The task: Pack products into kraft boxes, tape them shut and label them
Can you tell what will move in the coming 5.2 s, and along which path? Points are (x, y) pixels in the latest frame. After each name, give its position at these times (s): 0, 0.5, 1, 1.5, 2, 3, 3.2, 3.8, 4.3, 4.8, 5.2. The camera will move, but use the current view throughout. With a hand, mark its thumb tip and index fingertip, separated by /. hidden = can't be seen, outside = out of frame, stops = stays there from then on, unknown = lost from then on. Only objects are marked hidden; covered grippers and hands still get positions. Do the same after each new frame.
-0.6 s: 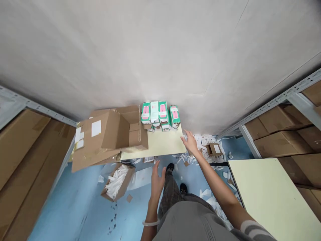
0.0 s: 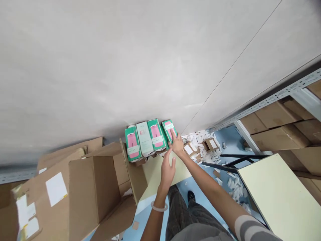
green and white product box: (170, 131) (196, 142) (305, 236) outside outside outside outside outside outside outside outside
left hand: (174, 157)/(173, 149) (193, 161)/(189, 154) outside/(292, 227) outside outside outside outside outside outside outside outside
right hand: (170, 142)/(171, 131) (196, 156)/(202, 141) outside outside outside outside outside outside outside outside outside

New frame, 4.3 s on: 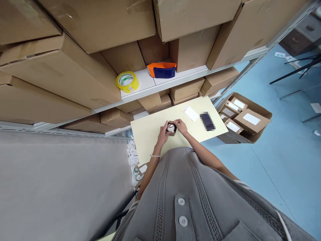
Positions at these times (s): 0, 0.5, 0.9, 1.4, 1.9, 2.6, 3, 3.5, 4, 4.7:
green and white product box: (171, 129) (170, 129) (171, 130) (168, 130) (169, 132) (169, 136) stops
white bottle with metal cap: (171, 128) (171, 128) (171, 128) (168, 131) (179, 121) (179, 125) (180, 123) (163, 107) (137, 98) hidden
left hand: (170, 132)/(168, 122) (171, 134)/(169, 124) (171, 137)/(170, 128) (169, 136)/(166, 127) (171, 136)/(165, 126) (183, 140)/(168, 114) (181, 138)/(176, 128) (167, 114)/(172, 113) (145, 98)/(160, 91) unknown
right hand: (174, 121)/(174, 121) (168, 130)/(169, 124) (167, 132)/(169, 123) (169, 134)/(170, 125) (189, 119)/(191, 114) (188, 128)/(181, 129) (179, 130)/(174, 140) (182, 125)/(180, 113) (156, 115)/(160, 93) unknown

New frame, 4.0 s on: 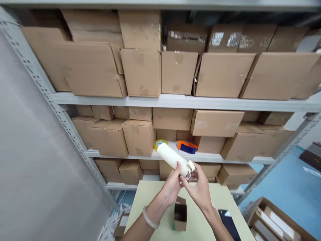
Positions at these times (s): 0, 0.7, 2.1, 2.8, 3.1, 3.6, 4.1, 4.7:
white bottle with metal cap: (175, 160) (164, 113) (124, 55) (166, 80) (181, 103) (195, 158) (200, 211) (188, 204)
left hand: (180, 162)/(187, 161) (150, 127)/(141, 105) (112, 78)/(83, 16) (160, 94)/(144, 82) (171, 108)/(167, 107) (172, 144)/(179, 151) (179, 214)/(179, 202) (180, 224)/(179, 201)
right hand: (182, 177)/(188, 162) (186, 102)/(178, 115) (147, 38)/(148, 59) (204, 55)/(188, 59) (198, 105)/(205, 78) (210, 161)/(207, 158) (210, 210)/(215, 213) (187, 209)/(192, 198)

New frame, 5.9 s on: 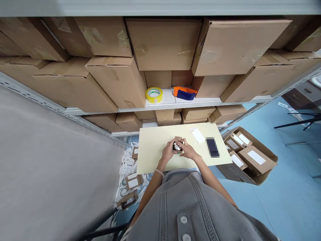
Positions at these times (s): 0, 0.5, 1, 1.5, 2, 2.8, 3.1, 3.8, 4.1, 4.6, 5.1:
green and white product box: (177, 146) (177, 146) (173, 136) (172, 137) (172, 135) (147, 133) stops
left hand: (176, 153)/(175, 140) (173, 154)/(174, 138) (170, 139)/(168, 128) (171, 135)/(170, 129) (170, 133)/(170, 128) (144, 130)/(144, 128) (144, 130)/(145, 128) (129, 133)/(125, 130) (118, 152)/(110, 150) outside unknown
right hand: (182, 155)/(175, 142) (177, 151)/(177, 139) (173, 140)/(171, 131) (174, 134)/(171, 130) (175, 132)/(177, 128) (146, 130)/(147, 128) (146, 128)/(147, 128) (173, 126)/(175, 124) (209, 132)/(207, 130) (201, 133)/(196, 130) (164, 177)/(159, 166)

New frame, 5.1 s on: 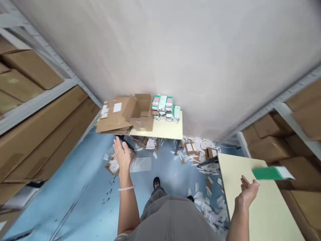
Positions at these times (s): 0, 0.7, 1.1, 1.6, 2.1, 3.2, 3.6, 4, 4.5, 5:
kraft box with old tape and labels: hidden hidden hidden hidden (89, 109) (164, 189) (212, 223) (293, 235) (295, 236) (306, 239)
left hand: (124, 143)/(117, 138) (54, 158)/(45, 161) (61, 144)/(57, 148) (92, 127)/(98, 129) (85, 109)/(97, 115) (151, 137)/(159, 134) (215, 160)/(217, 154) (274, 175)/(273, 173) (278, 186)/(280, 181) (274, 192)/(282, 189)
right hand: (257, 184)/(253, 179) (161, 114)/(166, 113) (100, 113)/(103, 108) (101, 131)/(106, 122) (106, 121)/(102, 110) outside outside outside outside outside

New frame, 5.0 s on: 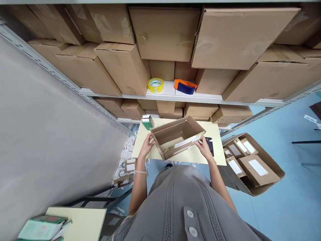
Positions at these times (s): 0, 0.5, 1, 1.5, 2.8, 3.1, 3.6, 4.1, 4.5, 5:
left hand: (156, 142)/(155, 133) (153, 139)/(152, 136) (159, 153)/(155, 145) (154, 153)/(160, 149) (164, 156)/(162, 139) (159, 148)/(157, 138) (159, 145)/(152, 135) (160, 140)/(157, 129) (159, 140)/(154, 130) (159, 141)/(157, 132)
right hand: (194, 142)/(197, 137) (197, 148)/(202, 136) (194, 147)/(201, 134) (193, 148)/(195, 143) (192, 151)/(193, 140) (197, 146)/(198, 140) stops

